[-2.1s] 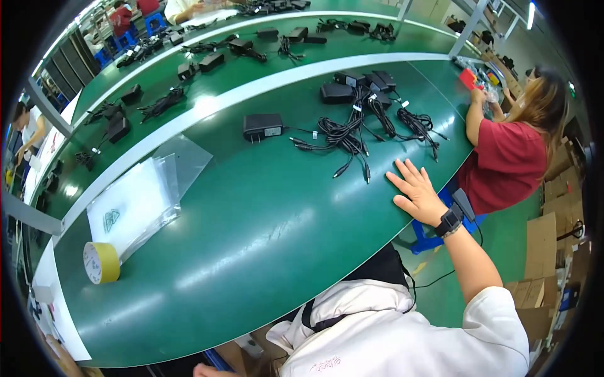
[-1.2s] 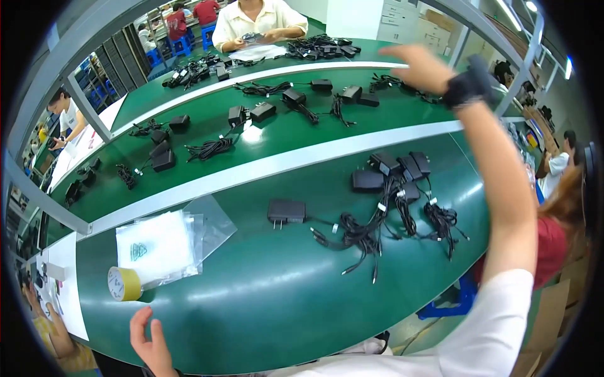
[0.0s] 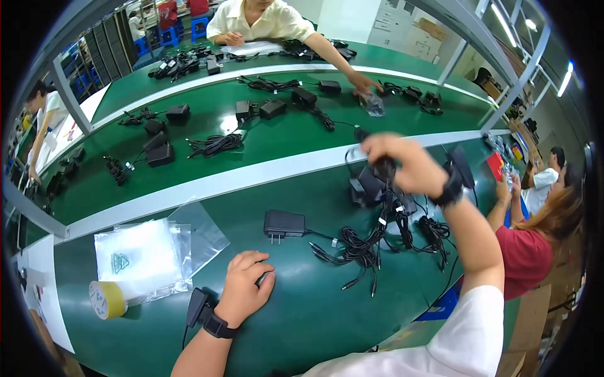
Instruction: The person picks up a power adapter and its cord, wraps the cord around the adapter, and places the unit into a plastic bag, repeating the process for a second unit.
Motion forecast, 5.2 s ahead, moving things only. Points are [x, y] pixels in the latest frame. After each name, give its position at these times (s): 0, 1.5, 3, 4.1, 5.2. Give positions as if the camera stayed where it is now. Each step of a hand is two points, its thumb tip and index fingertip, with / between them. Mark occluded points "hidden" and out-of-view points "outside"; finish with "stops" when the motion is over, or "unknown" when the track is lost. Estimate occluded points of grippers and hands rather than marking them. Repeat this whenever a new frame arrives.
black power adapter with cord: [160, 155] [160, 155] [160, 155] [199, 156] [241, 214]
bunch of black corded adapters: [258, 111] [263, 113] [291, 196] hidden hidden
black power adapter with cord: [155, 142] [155, 142] [155, 142] [193, 146] [250, 241]
left hand: [269, 274]/[270, 268] [250, 278]/[250, 274] [257, 259]/[255, 230] [210, 307]/[196, 289] [255, 253]/[237, 226]
right hand: [377, 168]/[372, 161] [270, 119]/[273, 87] [307, 173]/[297, 173] [177, 167]/[174, 155] [302, 96]/[281, 103]

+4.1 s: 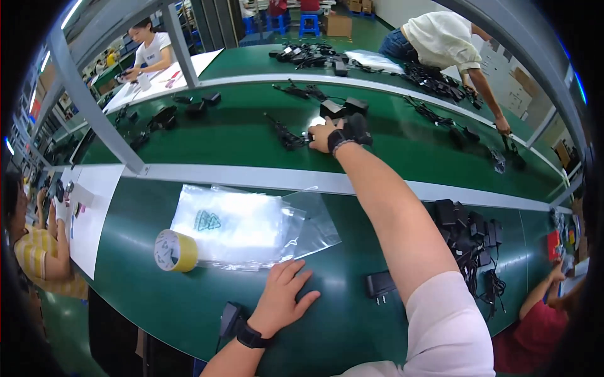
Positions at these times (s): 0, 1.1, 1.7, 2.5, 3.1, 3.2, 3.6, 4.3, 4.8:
black power adapter with cord: [342, 139] [484, 209] [335, 230] [336, 238] [367, 243] [370, 243] [365, 240] [319, 264] [336, 258]
black power adapter with cord: [340, 127] [398, 238] [373, 246] stops
left hand: [315, 292]/[309, 270] [384, 252]/[380, 222] [290, 210]/[309, 197] [346, 222]/[325, 197] [390, 244]/[370, 223] [392, 245]/[371, 224] [387, 242]/[366, 222] [348, 246]/[333, 232] [377, 266]/[339, 236]
right hand: [312, 140]/[310, 127] [521, 147]/[508, 144] [438, 240]/[412, 215] [442, 243]/[393, 224] [401, 229]/[391, 201] [401, 231]/[394, 198] [389, 245]/[382, 207] [372, 253]/[362, 241] [411, 237]/[383, 227]

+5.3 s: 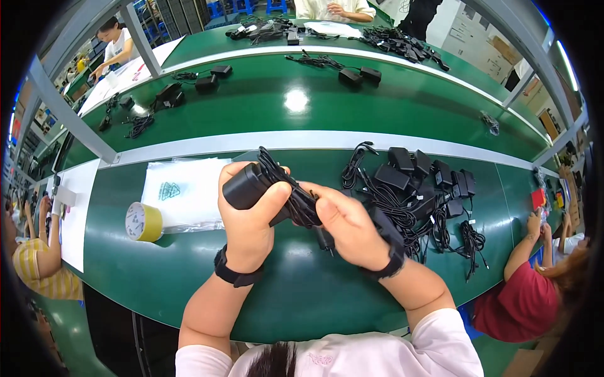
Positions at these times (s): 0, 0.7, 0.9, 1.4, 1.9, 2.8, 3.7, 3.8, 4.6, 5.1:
black power adapter with cord: [253, 189] [267, 202] [298, 192] [329, 170] [323, 168] [307, 172] [292, 229] [295, 212] [269, 153] [261, 167]
clear plastic bag: hidden hidden [181, 198] [191, 193] [192, 194] [275, 204] [249, 192] [252, 182] [235, 152] [228, 167]
left hand: [286, 188]/[257, 166] [287, 205]/[272, 192] [268, 205]/[250, 170] [196, 192]/[192, 196] [207, 196]/[195, 199] [275, 194]/[262, 194] [271, 182]/[267, 187] [277, 184]/[273, 188] [307, 188]/[301, 182] [216, 160]/[174, 111]
right hand: [312, 208]/[294, 188] [290, 230]/[289, 196] [307, 204]/[309, 188] [336, 183]/[337, 170] [332, 181]/[332, 171] [316, 188]/[316, 164] [305, 229]/[296, 202] [303, 213]/[299, 188] [289, 183]/[288, 145] [280, 178]/[274, 153]

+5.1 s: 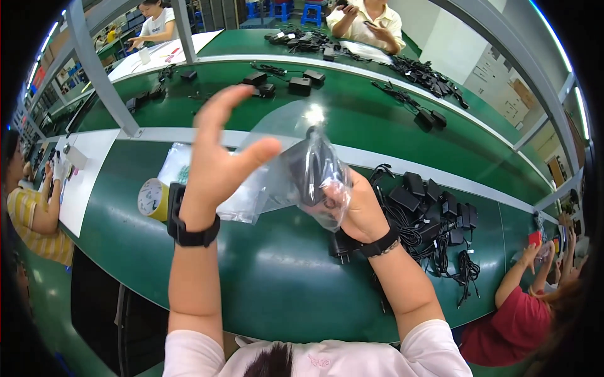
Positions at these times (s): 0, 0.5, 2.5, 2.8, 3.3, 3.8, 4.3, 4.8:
black power adapter with cord: [310, 170] [295, 166] [271, 193] [265, 191] [266, 192] [265, 193] [266, 197] [277, 200]
clear plastic bag: [297, 160] [299, 171] [284, 191] [276, 190] [284, 189] [284, 185] [286, 187] [299, 191]
left hand: [282, 153]/[249, 99] [300, 174]/[302, 159] [280, 193]/[294, 184] [271, 187]/[286, 176] [269, 194]/[277, 179] [274, 196]/[273, 176] [279, 209]/[275, 179] [263, 208]/[283, 184]
right hand: [328, 182]/[321, 161] [312, 185]/[323, 164] [316, 198]/[309, 181] [299, 217]/[301, 182] [334, 194]/[331, 193] [334, 183]/[329, 186] [339, 189]/[334, 198] [356, 179]/[356, 184]

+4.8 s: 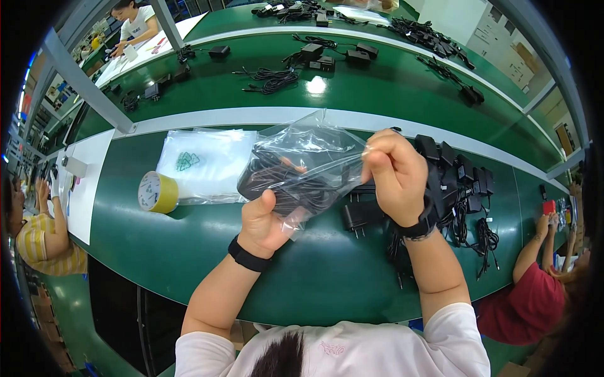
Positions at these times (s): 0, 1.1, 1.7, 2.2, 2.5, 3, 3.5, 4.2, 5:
black power adapter with cord: [279, 181] [308, 174] [290, 197] [283, 200] [272, 196] [255, 200] [257, 197] [264, 208] [248, 187]
clear plastic bag: [304, 168] [317, 162] [292, 182] [281, 186] [270, 185] [261, 182] [268, 182] [272, 193] [255, 180]
left hand: [265, 192]/[285, 161] [293, 190]/[267, 133] [271, 177]/[277, 180] [245, 168]/[257, 170] [231, 165]/[243, 166] [217, 166]/[230, 169] [225, 176]/[229, 171] [230, 177]/[235, 176] [229, 168]/[231, 158]
right hand: [369, 149]/[368, 154] [344, 153]/[335, 151] [342, 157]/[342, 150] [313, 167]/[309, 172] [293, 167]/[300, 169] [312, 165]/[314, 134] [335, 113]/[341, 119] [321, 83]/[326, 98] [270, 187]/[266, 179]

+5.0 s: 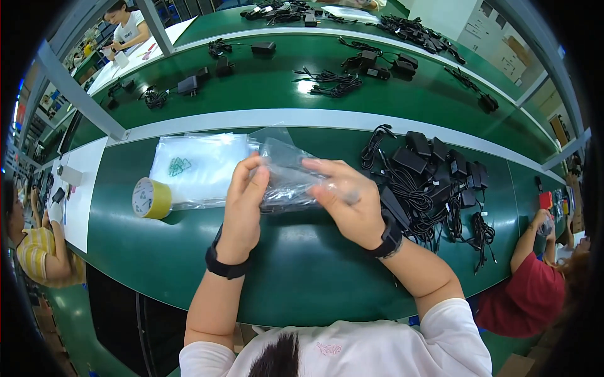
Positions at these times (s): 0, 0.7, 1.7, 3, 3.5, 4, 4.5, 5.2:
black power adapter with cord: [291, 191] [298, 200] [416, 90] [440, 105] stops
clear plastic bag: [297, 184] [299, 192] [417, 89] [440, 105] stops
bunch of black corded adapters: [370, 64] [370, 64] [370, 64] [388, 179] [377, 174] [377, 174] [377, 174] hidden
black power adapter with cord: [187, 85] [187, 85] [187, 85] [187, 85] [187, 85] [201, 82] [240, 87] [311, 186]
left hand: [269, 173]/[267, 162] [266, 177]/[271, 179] [222, 173]/[231, 171] [250, 166]/[258, 165] [262, 194]/[263, 187] [222, 232]/[218, 224] [215, 225]/[212, 221] [211, 131]/[225, 138]
right hand: [317, 191]/[310, 183] [330, 155]/[313, 160] [404, 92]/[413, 92] [411, 202]/[411, 182] [238, 78]/[225, 52] [218, 83]/[220, 80] [299, 61]/[298, 65] [346, 193]/[340, 174]

